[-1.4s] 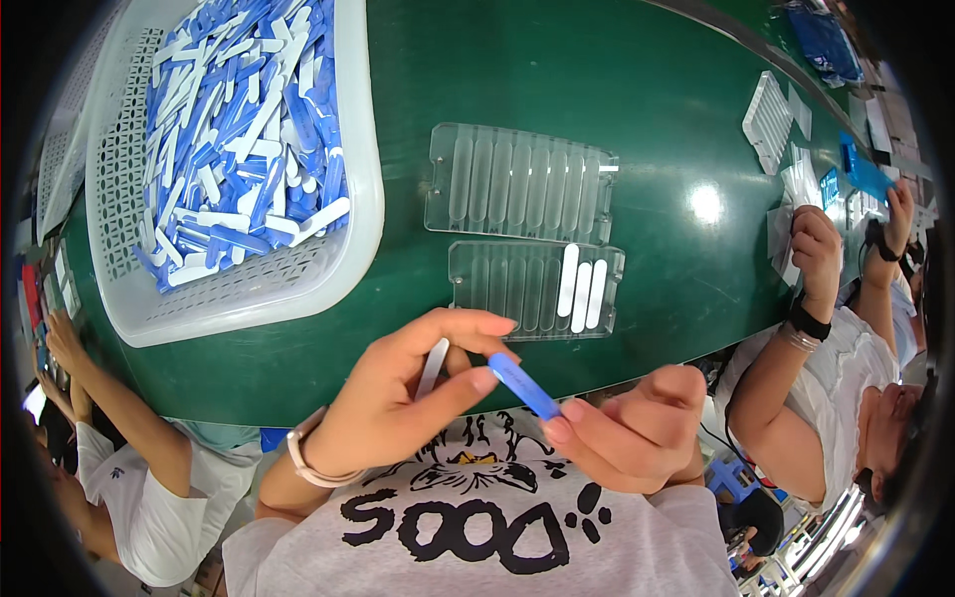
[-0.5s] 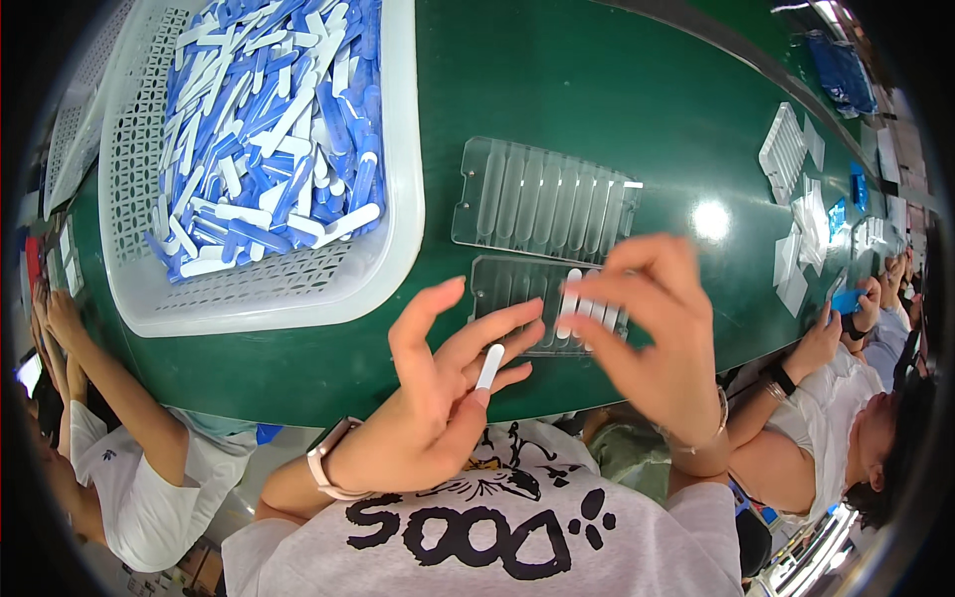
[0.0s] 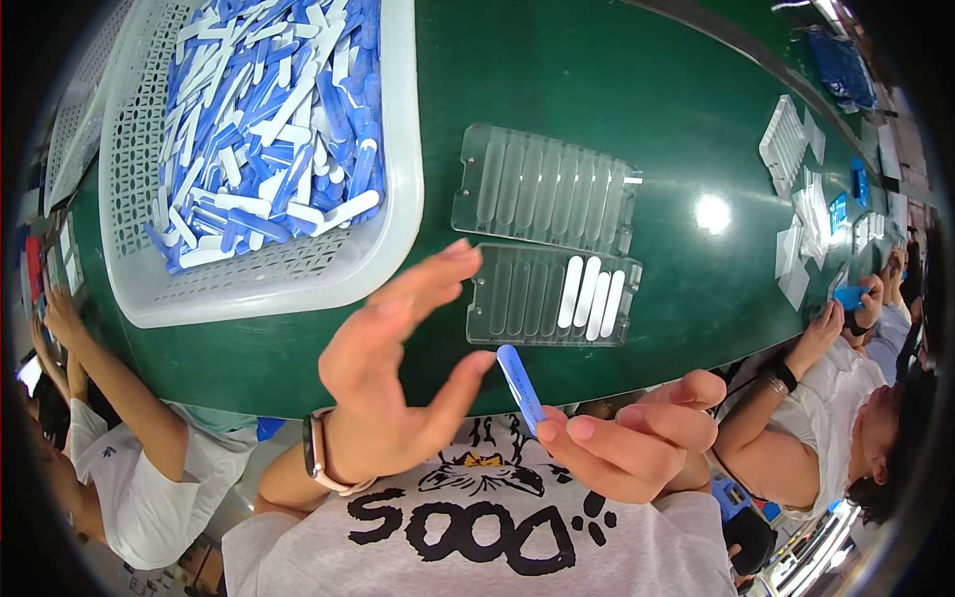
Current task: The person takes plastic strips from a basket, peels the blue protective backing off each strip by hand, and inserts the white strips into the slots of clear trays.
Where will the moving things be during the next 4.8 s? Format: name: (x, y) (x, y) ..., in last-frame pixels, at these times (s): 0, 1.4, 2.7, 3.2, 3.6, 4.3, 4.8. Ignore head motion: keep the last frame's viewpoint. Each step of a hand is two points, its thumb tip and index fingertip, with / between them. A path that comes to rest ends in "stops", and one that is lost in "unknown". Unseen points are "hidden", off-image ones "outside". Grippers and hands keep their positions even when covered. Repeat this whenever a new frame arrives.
bunch of blue and white strips: hidden hidden hidden hidden hidden (180, 0) outside
blue and white strip: (521, 388) (553, 299) stops
left hand: (480, 363)/(430, 290) (532, 293)/(533, 252) (355, 133)/(297, 31) (358, 121)/(301, 29) (341, 103)/(271, 33) (221, 15)/outside outside
right hand: (546, 413)/(540, 434) (561, 357)/(580, 317) (610, 312)/(630, 278) (608, 311)/(624, 278) (603, 317)/(621, 286) (612, 321)/(632, 295) (613, 320)/(635, 290)

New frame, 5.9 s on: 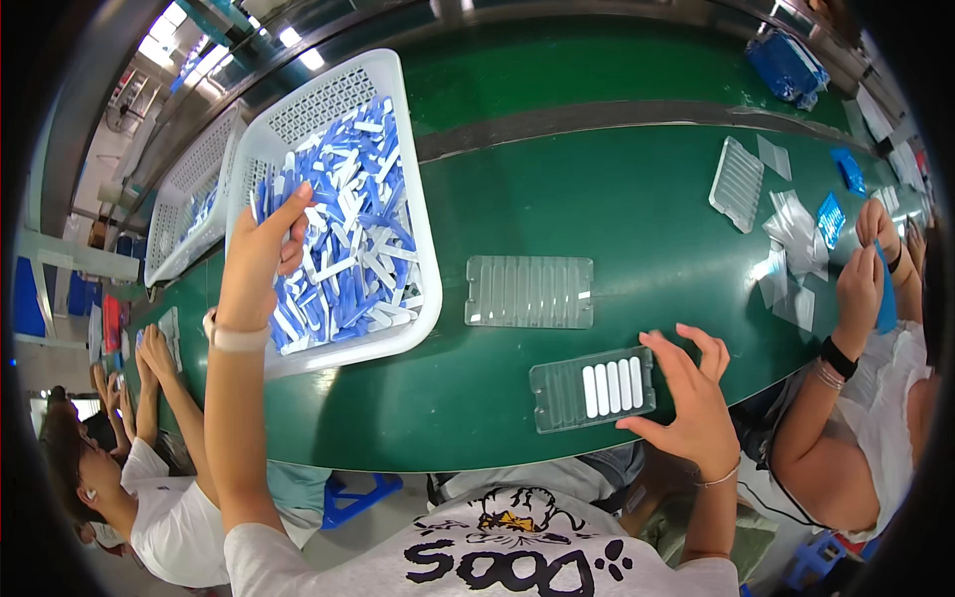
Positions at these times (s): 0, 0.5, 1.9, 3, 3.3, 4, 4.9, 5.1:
clear slotted tray: (592, 390) (590, 386) (590, 386) (590, 386) (590, 386) (590, 386) (609, 374) (657, 335)
bunch of blue and white strips: (278, 201) (500, 386) (493, 423) (515, 433) (477, 430) (431, 421) (455, 405) (466, 412)
blue and white strip: hidden (575, 424) (571, 396) stops
blue and white strip: hidden hidden (579, 378) hidden hidden (562, 389) stops
blue and white strip: hidden hidden hidden (538, 430) (566, 418) (545, 391) (654, 333) (654, 333)
left hand: (305, 190)/(310, 212) (553, 399)/(547, 416) (519, 426)/(525, 430) (537, 449)/(541, 443) (511, 432)/(520, 436) (470, 421)/(480, 422) (499, 409)/(504, 417) (507, 409)/(515, 419)
right hand: (625, 420)/(655, 342) (571, 433)/(576, 418) (601, 396)/(601, 394) (563, 431)/(565, 404) (586, 425)/(589, 408) (539, 461)/(543, 411) (603, 426)/(605, 355) (657, 376)/(655, 284)

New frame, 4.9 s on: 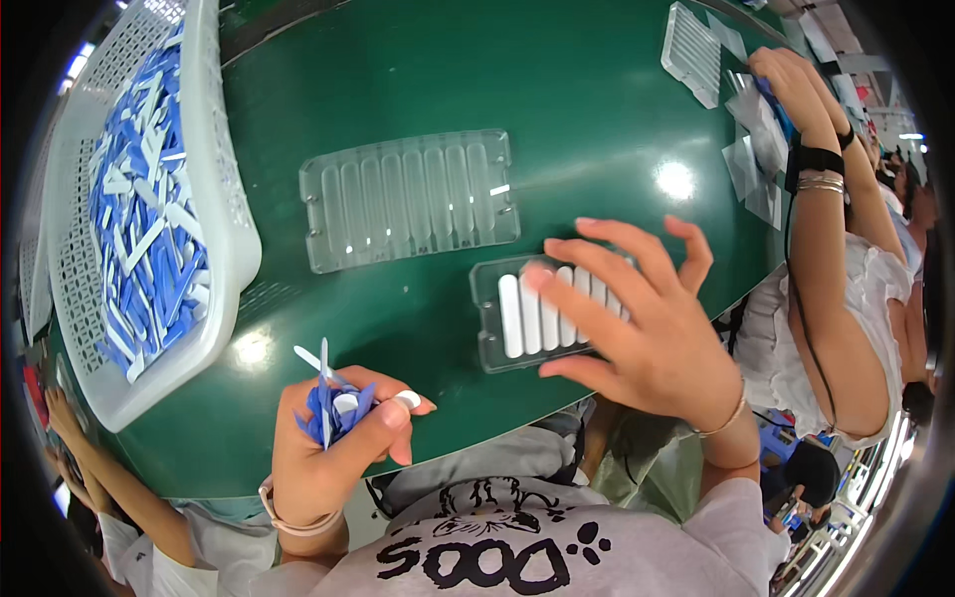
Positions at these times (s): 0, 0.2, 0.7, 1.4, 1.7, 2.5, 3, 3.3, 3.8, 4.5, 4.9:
clear slotted tray: (555, 309) (625, 248) (666, 227) stops
clear slotted tray: (410, 199) (410, 199) (413, 336) (523, 304) stops
bunch of blue and white strips: (337, 407) (355, 416) (330, 474) (522, 450) (525, 437) (436, 423) (465, 424) (559, 456) (542, 447) (445, 431) (495, 432)
blue and white strip: hidden hidden hidden hidden (556, 448) (594, 269) (605, 274) (590, 300) stops
blue and white strip: hidden hidden hidden hidden hidden hidden hidden hidden (631, 434) (581, 268) (575, 283)
blue and white strip: hidden hidden hidden hidden hidden hidden hidden hidden hidden (508, 414) (554, 389)
left hand: (403, 401)/(415, 404) (415, 399)/(431, 406) (397, 456)/(412, 449) (523, 463)/(537, 435) (523, 458)/(517, 439) (493, 416)/(508, 405) (509, 423)/(520, 413) (528, 458)/(555, 410) (503, 442)/(550, 380) (488, 426)/(493, 406) (538, 419)/(524, 382)
right hand: (559, 383)/(547, 283) (627, 304)/(615, 170) (481, 374)/(429, 291) (573, 436)/(534, 396) (579, 464)/(595, 454) (639, 271)/(642, 256) (614, 248)/(623, 226) (668, 346)/(692, 297) (638, 472)/(631, 484) (590, 251)/(593, 214) (560, 424)/(563, 373)

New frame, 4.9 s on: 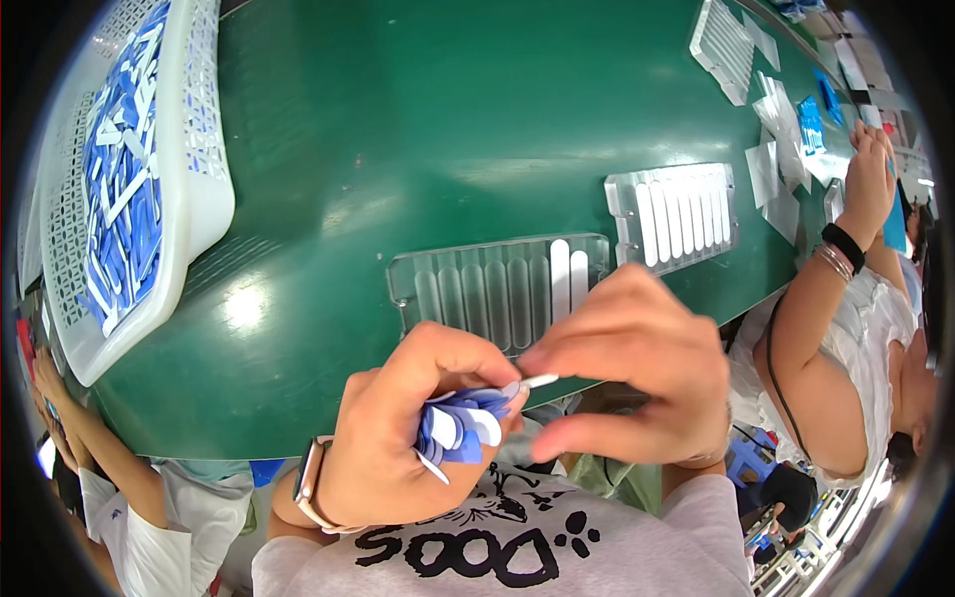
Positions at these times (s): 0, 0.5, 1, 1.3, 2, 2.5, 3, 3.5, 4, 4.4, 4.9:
bunch of blue and white strips: (463, 424) (319, 397) (353, 378) (433, 387) (447, 389) (365, 377) (339, 390) (322, 394) (336, 404) (255, 407) (268, 410)
blue and white strip: (534, 382) (559, 344) (545, 279) (551, 269) stops
blue and white strip: hidden hidden hidden (475, 344) (548, 302) (543, 286) (536, 302) (519, 291) (529, 300) stops
blue and white strip: hidden hidden hidden hidden (494, 325) (405, 318) (368, 335) (368, 335) (368, 335) (368, 335) (332, 384)
left hand: (513, 414)/(500, 371) (390, 417)/(362, 396) (379, 420)/(400, 386) (463, 420)/(475, 403) (475, 410)/(492, 401) (393, 387)/(415, 375) (365, 401)/(391, 385) (344, 399)/(370, 389) (362, 414)/(385, 396) (268, 420)/(300, 404) (281, 414)/(311, 399)
right hand: (537, 422)/(545, 366) (607, 369)/(614, 387) (575, 268)/(565, 207) (487, 407)/(479, 351) (568, 302)/(572, 238) (572, 360)/(553, 325) (572, 377)/(557, 355) (537, 357)/(528, 317) (562, 389)/(580, 328) (426, 377)/(404, 318) (362, 384)/(364, 377)

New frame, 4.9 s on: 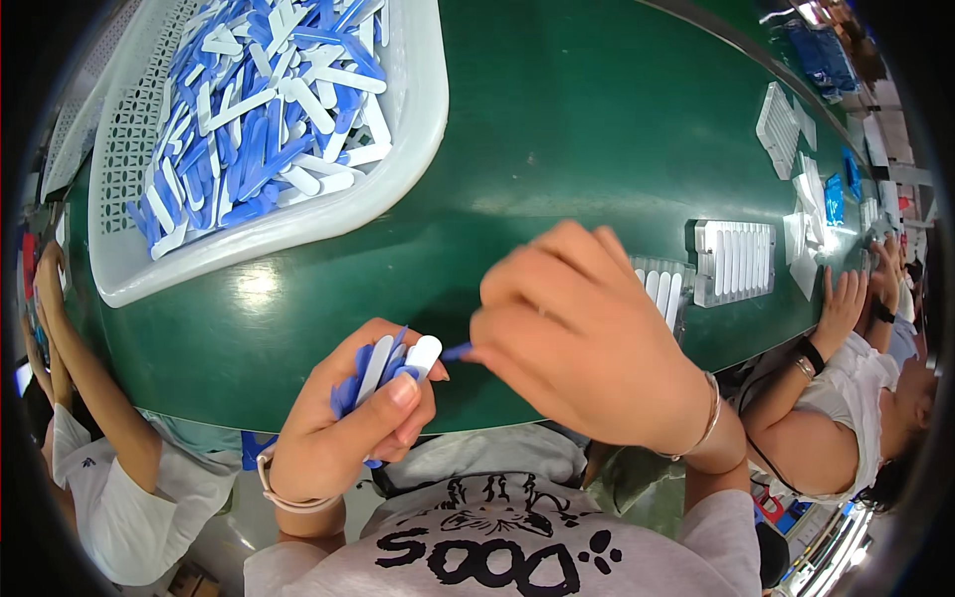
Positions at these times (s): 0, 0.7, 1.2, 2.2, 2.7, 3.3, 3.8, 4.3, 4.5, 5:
bunch of blue and white strips: (382, 370) (448, 355) (522, 368) (470, 366) (485, 376) (481, 368) (540, 411) (511, 371) (461, 369) (494, 378)
blue and white strip: (460, 352) (688, 344) (625, 303) (627, 290) (627, 290) (624, 300) stops
blue and white strip: hidden hidden hidden (621, 354) (608, 300) stops
blue and white strip: hidden hidden hidden hidden hidden hidden (584, 395) (640, 361) (594, 309) (591, 289)
blue and white strip: hidden hidden hidden hidden hidden hidden hidden hidden (528, 354) (568, 373)
left hand: (407, 374)/(430, 366) (483, 359)/(491, 355) (554, 387)/(557, 365) (512, 374)/(512, 361) (522, 389)/(525, 372) (517, 393)/(530, 371) (570, 431)/(558, 418) (531, 388)/(556, 383) (482, 381)/(508, 368) (530, 392)/(529, 390)
right hand: (488, 357)/(501, 347) (657, 344)/(696, 333) (640, 294)/(660, 253) (650, 370)/(659, 358) (632, 285)/(656, 236) (625, 373)/(635, 321) (616, 401)/(617, 387) (674, 346)/(684, 336) (611, 290)/(627, 271) (558, 408)/(566, 362)

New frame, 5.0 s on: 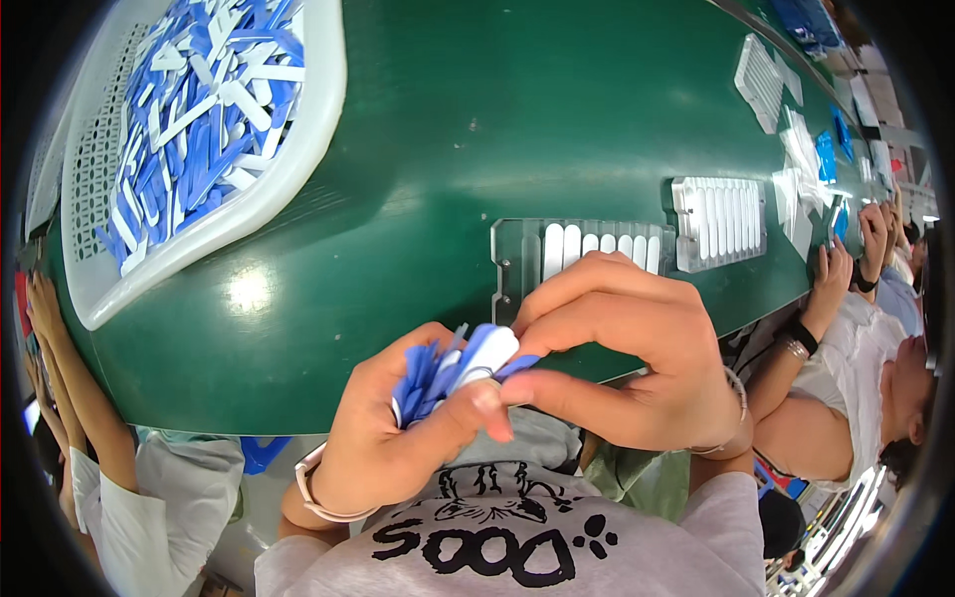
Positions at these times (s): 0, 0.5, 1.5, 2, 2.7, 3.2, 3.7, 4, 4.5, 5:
clear slotted tray: (582, 261) (582, 261) (593, 269) (652, 194) (696, 207) stops
clear slotted tray: (758, 84) (758, 84) (758, 84) (758, 84) (756, 81) (740, 75) (353, 309) (511, 245) (637, 219) (660, 217)
clear slotted tray: hidden hidden hidden (786, 99) (751, 84) (733, 79) (347, 309) (448, 273) stops
bunch of blue and white strips: (452, 370) (388, 363) (360, 346) (392, 321) (429, 335) (429, 354) (257, 414) (206, 356) (218, 335) (558, 352)
blue and white strip: (516, 366) (560, 287) (703, 227) (703, 227) (703, 227) (703, 227) (703, 227) hidden hidden hidden
left hand: (489, 384)/(494, 380) (423, 368)/(433, 357) (395, 354)/(407, 339) (426, 345)/(435, 337) (458, 346)/(468, 338) (464, 360)/(477, 350) (281, 397)/(294, 383) (218, 341)/(236, 332) (251, 321)/(272, 311) (595, 378)/(583, 353)
right hand: (525, 400)/(527, 350) (530, 359)/(560, 353) (567, 371)/(584, 278) (638, 236)/(625, 142) (765, 101)/(741, 51) (745, 108)/(742, 57) (419, 317)/(392, 233) (515, 323)/(495, 141) (625, 301)/(633, 177) (628, 346)/(632, 319)

